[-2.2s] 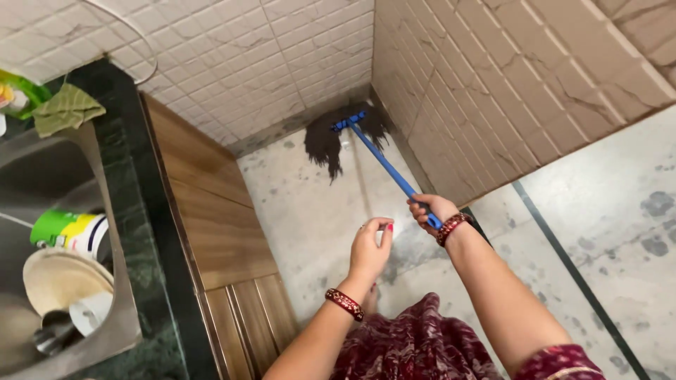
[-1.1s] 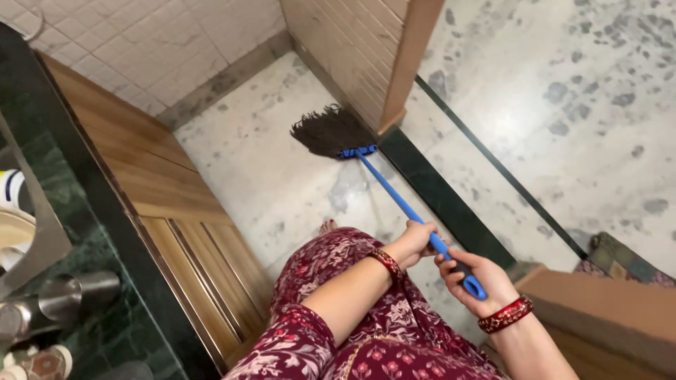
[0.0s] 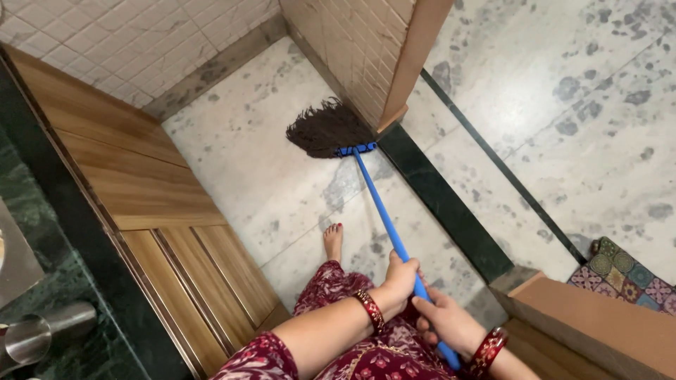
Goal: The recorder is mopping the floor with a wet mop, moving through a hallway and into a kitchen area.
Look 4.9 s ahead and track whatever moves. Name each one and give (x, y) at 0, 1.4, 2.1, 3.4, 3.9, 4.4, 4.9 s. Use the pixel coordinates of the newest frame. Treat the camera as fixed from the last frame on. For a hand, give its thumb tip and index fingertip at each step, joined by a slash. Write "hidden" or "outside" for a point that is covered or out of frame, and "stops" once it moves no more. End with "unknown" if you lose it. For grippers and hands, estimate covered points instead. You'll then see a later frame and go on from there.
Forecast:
string mop with blue handle: (376, 198) (297, 71) (290, 63) (324, 227) (409, 330) (465, 357) outside
left hand: (417, 261)/(409, 253) (333, 118)/(324, 118) (330, 117)/(332, 118) (383, 214)/(384, 211) (458, 288)/(458, 284) (502, 283)/(502, 284) (475, 328)/(472, 323)
right hand: (414, 299)/(409, 295) (323, 129)/(326, 138) (333, 131)/(338, 118) (413, 213)/(397, 205) (489, 276)/(472, 271) (531, 266)/(498, 262) (512, 317)/(487, 312)

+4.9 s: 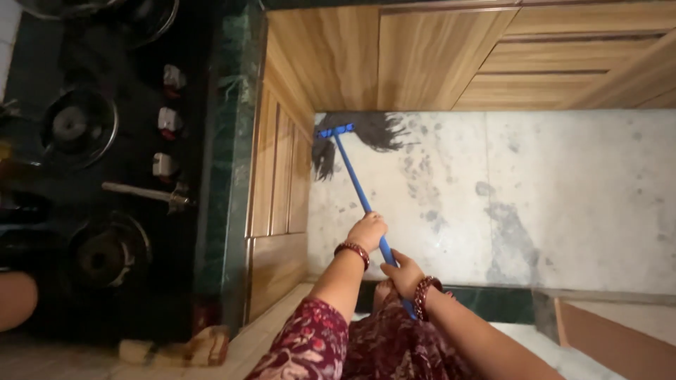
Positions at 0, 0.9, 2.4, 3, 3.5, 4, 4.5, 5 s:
string mop with blue handle: (355, 183) (443, 300) (358, 187) (404, 195) (554, 248) (615, 318) (538, 267) (398, 277)
left hand: (379, 233)/(382, 234) (482, 372)/(484, 370) (380, 241)/(380, 240) (430, 232)/(421, 227) (552, 296)/(540, 275) (568, 353)/(565, 349) (511, 312)/(498, 287) (419, 322)/(413, 317)
right hand: (382, 265)/(389, 250) outside (384, 275)/(386, 258) (452, 273)/(451, 278) (567, 343)/(559, 350) (555, 372)/(542, 373) (500, 343)/(491, 344) outside/(421, 376)

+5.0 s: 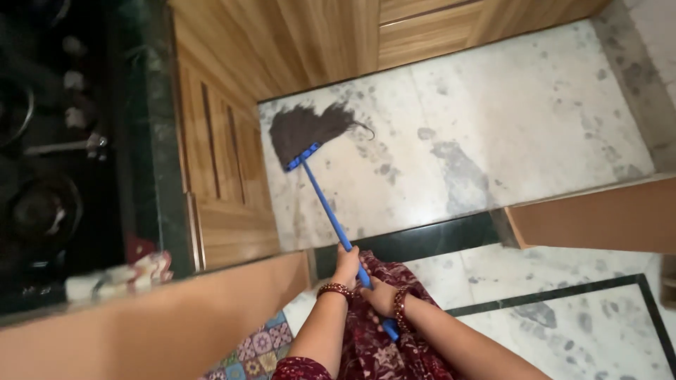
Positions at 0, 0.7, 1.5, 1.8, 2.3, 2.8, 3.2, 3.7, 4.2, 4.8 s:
string mop with blue handle: (325, 206) (423, 230) (424, 297) (342, 294) (312, 312) (433, 313) (547, 325) (469, 349) (353, 341) (347, 278)
left hand: (357, 245)/(353, 244) (453, 270)/(426, 252) (437, 352)/(428, 347) (371, 341)/(369, 341) (371, 338)/(365, 334) (500, 348)/(494, 340) outside outside/(517, 378) (408, 348)/(404, 343) (393, 261)/(390, 262)
right hand: (361, 290)/(361, 285) (469, 321)/(473, 337) outside/(414, 372) outside/(360, 369) outside/(381, 375) outside outside outside outside (423, 280)/(411, 287)

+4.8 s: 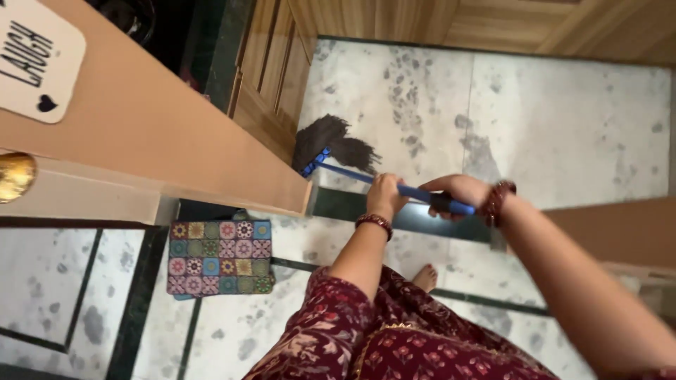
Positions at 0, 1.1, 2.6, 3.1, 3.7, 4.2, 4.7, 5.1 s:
string mop with blue handle: (361, 177) (409, 118) (490, 82) (597, 103) (505, 119) (430, 220) (393, 289) (350, 354)
left hand: (404, 184)/(401, 185) (467, 108)/(460, 123) (519, 119)/(517, 114) (601, 164)/(604, 162) (506, 165)/(499, 165) (448, 246)/(442, 243) (415, 298)/(408, 294) (379, 362)/(373, 363)
right hand: (430, 189)/(416, 196) (507, 75)/(505, 87) (600, 78)/(585, 88) outside/(670, 143) (532, 138)/(530, 136) (480, 285)/(473, 281) (445, 378)/(442, 378) outside

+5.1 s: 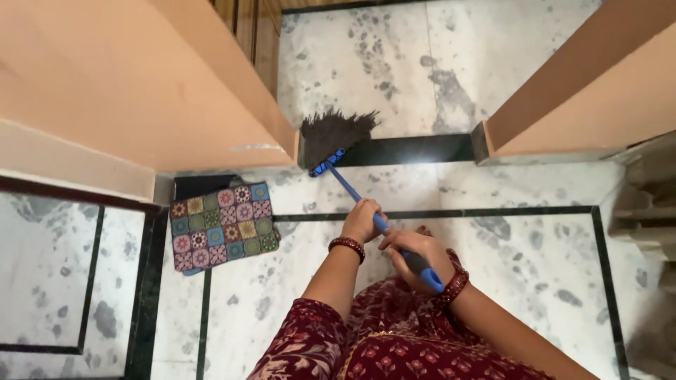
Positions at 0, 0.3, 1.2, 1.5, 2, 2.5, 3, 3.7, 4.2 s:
string mop with blue handle: (351, 191) (338, 251) outside outside outside outside (301, 311) (338, 264) (401, 230)
left hand: (381, 218)/(377, 220) (374, 271)/(369, 273) outside outside outside outside outside (367, 277)/(366, 288) (426, 277)/(401, 259)
right hand: (392, 251)/(386, 247) (378, 327)/(373, 324) outside outside outside outside (315, 348)/(311, 358) (360, 318)/(357, 323) (439, 316)/(427, 313)

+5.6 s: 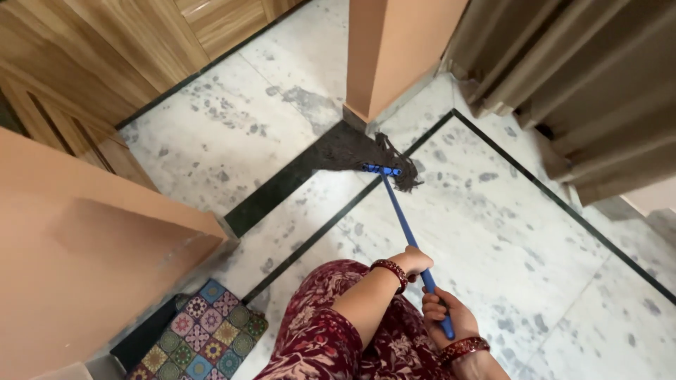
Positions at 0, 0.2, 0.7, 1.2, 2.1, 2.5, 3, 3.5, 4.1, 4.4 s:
string mop with blue handle: (401, 220) (418, 256) (403, 289) (344, 270) (283, 343) (360, 377) outside outside outside outside
left hand: (427, 262)/(413, 262) (440, 301)/(431, 309) (419, 335)/(410, 314) (358, 318)/(350, 292) outside outside outside outside outside outside
right hand: (439, 288)/(426, 287) (450, 332)/(438, 331) (413, 364)/(415, 378) (341, 356)/(343, 360) outside outside outside outside outside outside

